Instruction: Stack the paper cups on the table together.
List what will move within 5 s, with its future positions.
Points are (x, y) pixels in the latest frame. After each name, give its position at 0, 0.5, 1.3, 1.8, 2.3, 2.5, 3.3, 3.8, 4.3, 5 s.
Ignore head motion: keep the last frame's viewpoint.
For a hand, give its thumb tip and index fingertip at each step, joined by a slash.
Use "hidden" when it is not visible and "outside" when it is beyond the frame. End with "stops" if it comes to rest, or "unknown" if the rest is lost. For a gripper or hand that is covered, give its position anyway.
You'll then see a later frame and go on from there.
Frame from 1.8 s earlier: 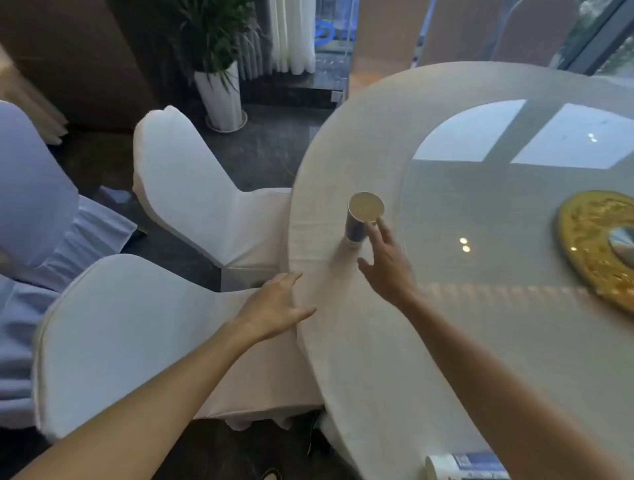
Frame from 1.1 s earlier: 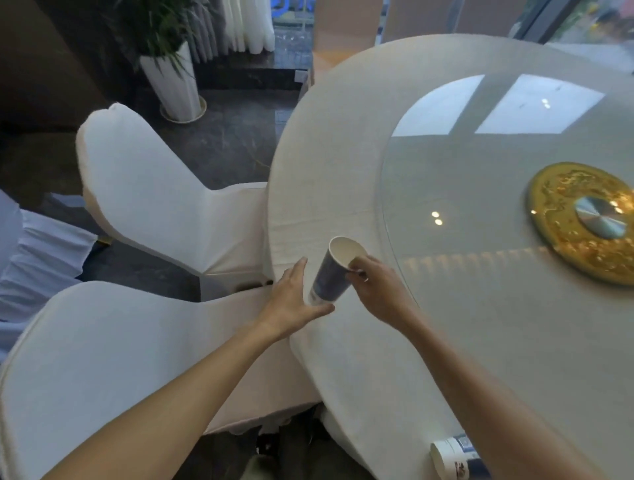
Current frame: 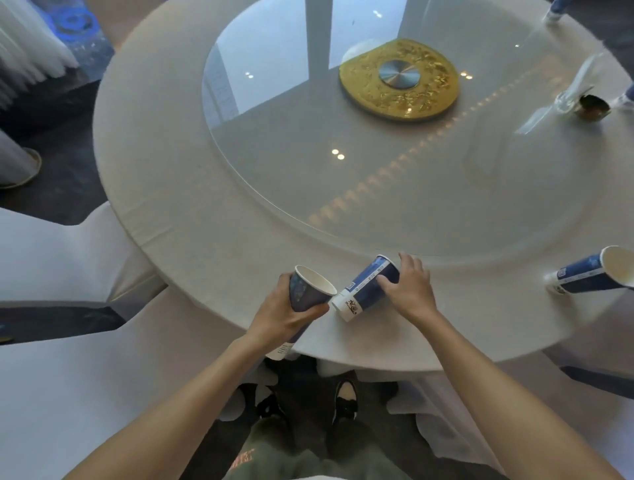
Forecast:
blue paper cup: (306, 295) (313, 313) (388, 293) (422, 306) (525, 347) (552, 364) (553, 355) (595, 389) (626, 412) (540, 422)
blue paper cup: (365, 288) (368, 300) (437, 285) (452, 304) (552, 345) (577, 357) (563, 344) (610, 373) (629, 405) (542, 417)
blue paper cup: (592, 273) (592, 273) (592, 273) (592, 273) (592, 273) (592, 273) (597, 298) outside outside (536, 411)
left hand: (325, 306)/(303, 282) (332, 328)/(304, 297) (402, 322)/(397, 273) (450, 335)/(445, 280) (551, 377)/(535, 321) (566, 388)/(550, 339) (568, 379)/(540, 327) (621, 412)/(580, 361) outside/(621, 392) (548, 444)/(526, 396)
right hand: (381, 276)/(400, 256) (396, 285)/(396, 283) (456, 306)/(452, 306) (458, 342)/(446, 324) (547, 369)/(537, 366) (590, 366)/(579, 368) (623, 309)/(617, 312) outside outside (559, 419)/(558, 402)

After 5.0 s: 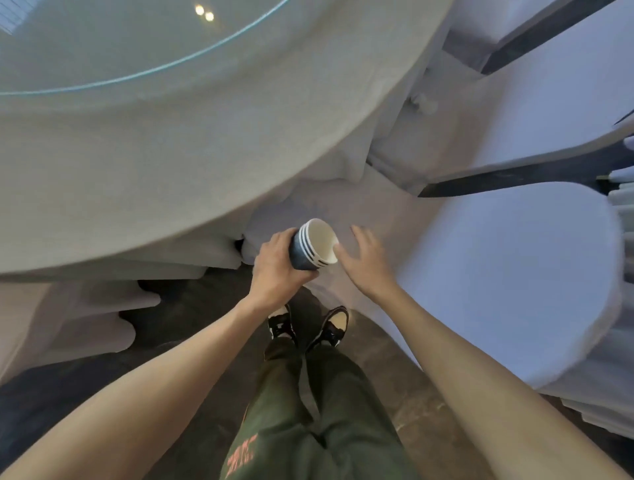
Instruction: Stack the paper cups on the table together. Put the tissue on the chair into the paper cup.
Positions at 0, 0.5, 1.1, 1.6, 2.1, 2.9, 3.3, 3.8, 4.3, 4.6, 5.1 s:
blue paper cup: (300, 253) (285, 255) (299, 246) (390, 220) (622, 337) outside outside outside (499, 51) (455, 93) (452, 104)
blue paper cup: (309, 247) (290, 251) (304, 241) (401, 208) outside outside outside outside (497, 40) (452, 85) (450, 96)
blue paper cup: (320, 242) (299, 243) (317, 232) (419, 189) outside outside outside outside (481, 27) (439, 76) (438, 88)
crumpled white tissue: hidden hidden (353, 226) (476, 216) hidden hidden hidden hidden hidden hidden hidden
crumpled white tissue: (424, 103) (424, 103) (424, 103) (424, 103) (424, 103) (424, 103) (424, 103) (424, 103) (424, 103) (424, 103) (434, 114)
left hand: (318, 273)/(299, 230) (301, 266)/(283, 235) (317, 260)/(303, 221) (421, 254)/(409, 178) outside outside outside outside (525, 37)/(480, 44) (475, 76)/(434, 85) (473, 87)/(430, 94)
right hand: (334, 243)/(350, 225) (324, 271)/(320, 245) (356, 221)/(354, 216) (447, 200)/(460, 195) outside outside outside outside (523, 27)/(495, 23) (458, 100)/(426, 94) (441, 106)/(431, 109)

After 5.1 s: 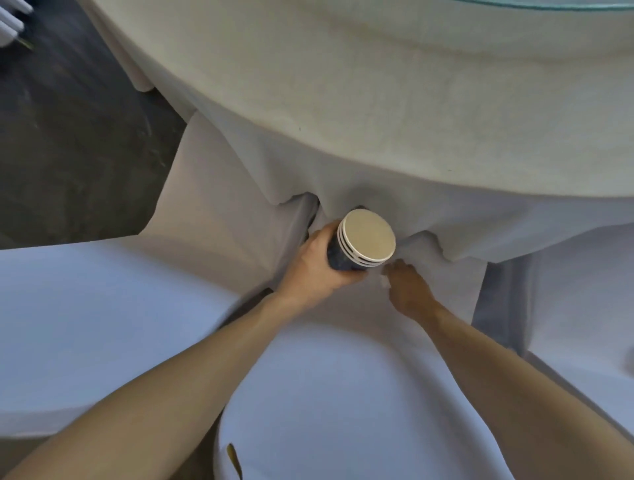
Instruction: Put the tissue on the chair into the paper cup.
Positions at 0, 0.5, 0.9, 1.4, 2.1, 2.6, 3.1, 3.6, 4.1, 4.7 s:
blue paper cup: (343, 254) (460, 275) outside outside outside outside outside outside outside hidden
blue paper cup: (353, 248) (476, 267) outside outside outside outside outside outside outside hidden
blue paper cup: (368, 236) (506, 253) outside outside outside outside outside outside outside hidden
crumpled white tissue: (385, 278) (601, 222) outside outside outside outside outside outside hidden hidden
left hand: (370, 273)/(351, 224) (499, 318)/(471, 232) outside outside outside outside outside outside outside unknown
right hand: (395, 282)/(392, 273) (584, 210)/(595, 220) outside outside outside outside outside outside unknown

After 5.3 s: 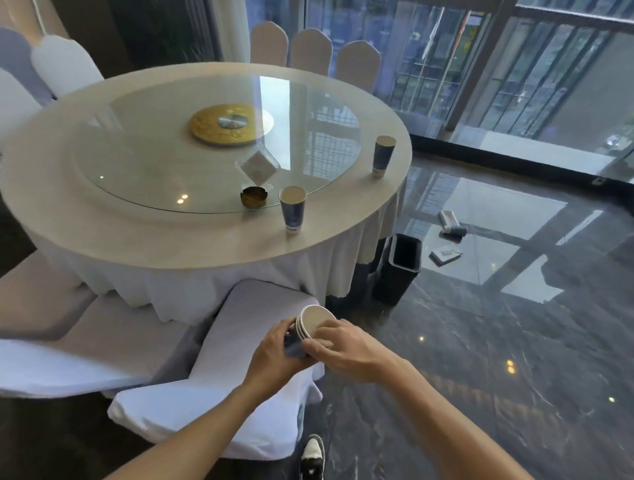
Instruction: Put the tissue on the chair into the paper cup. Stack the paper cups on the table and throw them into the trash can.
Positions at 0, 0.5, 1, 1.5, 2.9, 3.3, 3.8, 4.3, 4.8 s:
blue paper cup: (295, 340) (302, 278) (285, 260) (291, 225) (340, 133) (371, 155) (394, 151) (381, 132) (363, 123)
blue paper cup: (302, 332) (309, 276) (287, 253) (285, 216) (333, 120) (370, 150) (393, 149) (379, 130) (361, 121)
blue paper cup: (316, 322) (319, 262) (285, 243) (279, 207) (330, 111) (368, 143) (392, 144) (376, 126) (358, 118)
blue paper cup: (292, 208) (292, 208) (292, 208) (292, 208) (350, 169) (376, 176) (397, 169) (388, 146) (372, 137)
left hand: (321, 350)/(304, 321) (319, 283)/(304, 263) (299, 262)/(275, 248) (301, 219)/(270, 218) (348, 124)/(325, 125) (382, 153)/(362, 152) (403, 154)/(384, 146) (393, 127)/(367, 132) (374, 117)/(351, 126)
right hand: (302, 340)/(310, 353) (298, 280)/(313, 290) (303, 212)/(300, 201) (300, 212)/(294, 180) (345, 165)/(351, 152) (369, 166)/(377, 152) (395, 155)/(396, 150) (397, 134)/(399, 132) (384, 147)/(389, 140)

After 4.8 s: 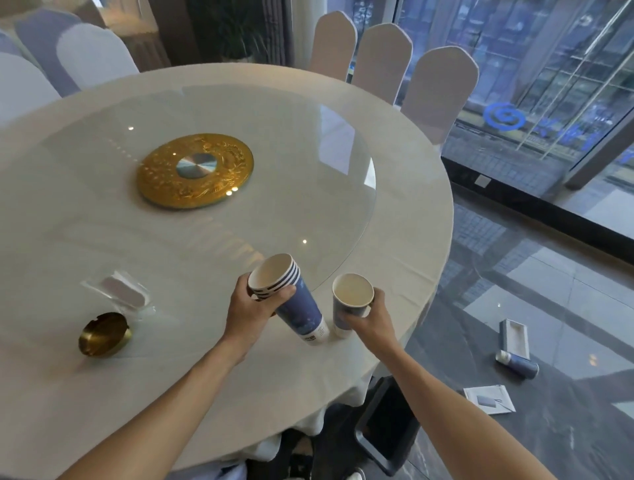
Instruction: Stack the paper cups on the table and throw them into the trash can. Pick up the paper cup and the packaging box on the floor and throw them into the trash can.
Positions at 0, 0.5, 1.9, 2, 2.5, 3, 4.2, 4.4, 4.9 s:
blue paper cup: (281, 284) (359, 250) (473, 408) (461, 409) hidden hidden hidden hidden hidden
blue paper cup: (277, 279) (357, 245) (470, 402) (458, 403) hidden hidden hidden hidden hidden
blue paper cup: (271, 271) (354, 237) (467, 393) (455, 395) (399, 407) (386, 431) hidden hidden hidden
blue paper cup: (299, 309) (376, 279) (474, 414) (463, 415) hidden hidden hidden hidden hidden
blue paper cup: (351, 302) (412, 321) (477, 436) (466, 433) hidden hidden hidden hidden hidden
left hand: (293, 288)/(267, 274) (379, 258)/(355, 247) (470, 393)/(472, 400) (447, 395)/(448, 393) (389, 410)/(387, 399) (381, 436)/(377, 435) (575, 423)/(544, 392) (624, 406)/(587, 376) outside/(608, 313)
right hand: (341, 314)/(363, 294) (404, 343)/(422, 314) (475, 439)/(482, 417) (467, 438)/(471, 415) (417, 431)/(410, 412) (398, 433)/(393, 434) (596, 445)/(582, 430) outside/(625, 406) outside

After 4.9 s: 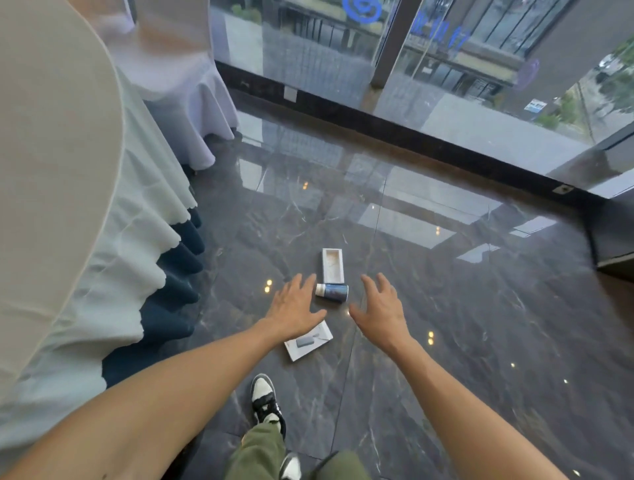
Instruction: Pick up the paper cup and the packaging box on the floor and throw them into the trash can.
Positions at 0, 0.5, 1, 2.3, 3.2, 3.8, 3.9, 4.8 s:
blue paper cup: (333, 292) (333, 292) (333, 292) (306, 294) (307, 277) (304, 271) stops
white printed packaging box: (308, 339) (308, 339) (308, 339) (308, 339) (313, 330) (334, 264) (330, 265) (314, 280)
white open box tray: (333, 265) (333, 265) (333, 265) (333, 265) (333, 265) (333, 265) (333, 265) (304, 290)
left hand: (325, 308)/(309, 271) (337, 285)/(312, 250) (324, 301)/(315, 273) (301, 307)/(295, 293) (308, 288)/(298, 280) (305, 283)/(296, 276) stops
right hand: (353, 304)/(366, 277) (356, 275)/(368, 251) (335, 285)/(350, 270) (318, 317)/(322, 304) (322, 331)/(325, 322) (335, 268)/(342, 273) (331, 269)/(342, 274) (314, 283)/(326, 283)

